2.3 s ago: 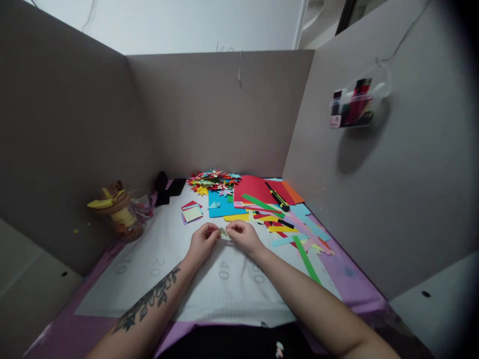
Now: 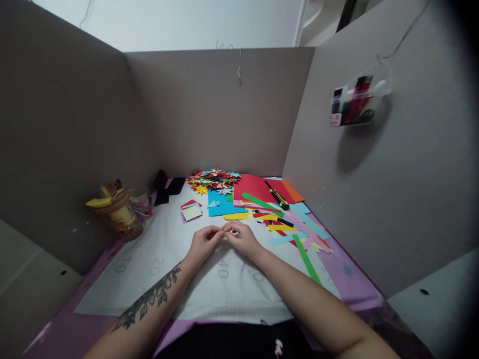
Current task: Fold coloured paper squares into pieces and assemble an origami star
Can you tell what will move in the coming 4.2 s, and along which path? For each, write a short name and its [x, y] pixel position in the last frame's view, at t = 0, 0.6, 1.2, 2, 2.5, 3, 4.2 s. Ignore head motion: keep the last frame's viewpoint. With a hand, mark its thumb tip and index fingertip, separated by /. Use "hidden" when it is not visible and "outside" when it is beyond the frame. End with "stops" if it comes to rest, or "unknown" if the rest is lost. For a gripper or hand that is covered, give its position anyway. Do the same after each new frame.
pale yellow folded paper piece: [225, 235] [223, 236] [224, 235] [220, 236] [227, 206] stops
left hand: [223, 233]/[224, 234] [221, 232]/[221, 238] [224, 233]/[222, 236] [223, 239]/[221, 230] [205, 234]/[210, 229] [190, 205]/[192, 205] [188, 204]/[190, 200]
right hand: [227, 233]/[224, 236] [227, 233]/[225, 236] [227, 232]/[228, 236] [225, 236]/[226, 239] [231, 203]/[233, 208] [229, 203]/[228, 201] [188, 233]/[188, 218]

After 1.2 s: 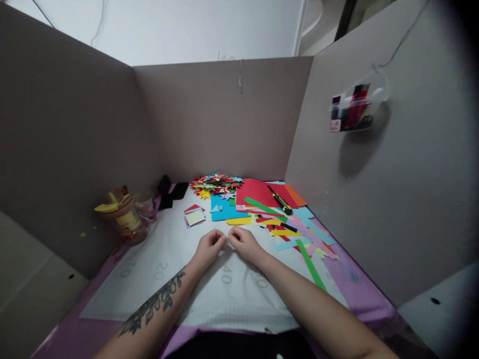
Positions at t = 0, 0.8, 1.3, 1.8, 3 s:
pale yellow folded paper piece: [228, 240] [223, 242] [230, 211] stops
left hand: [227, 239]/[226, 242] [226, 245]/[224, 236] [209, 240]/[213, 235] [193, 210]/[195, 210] [191, 209]/[194, 205]
right hand: [230, 237]/[231, 242] [229, 242]/[229, 244] [234, 209]/[236, 213] [232, 208]/[231, 206] [191, 238]/[191, 223]

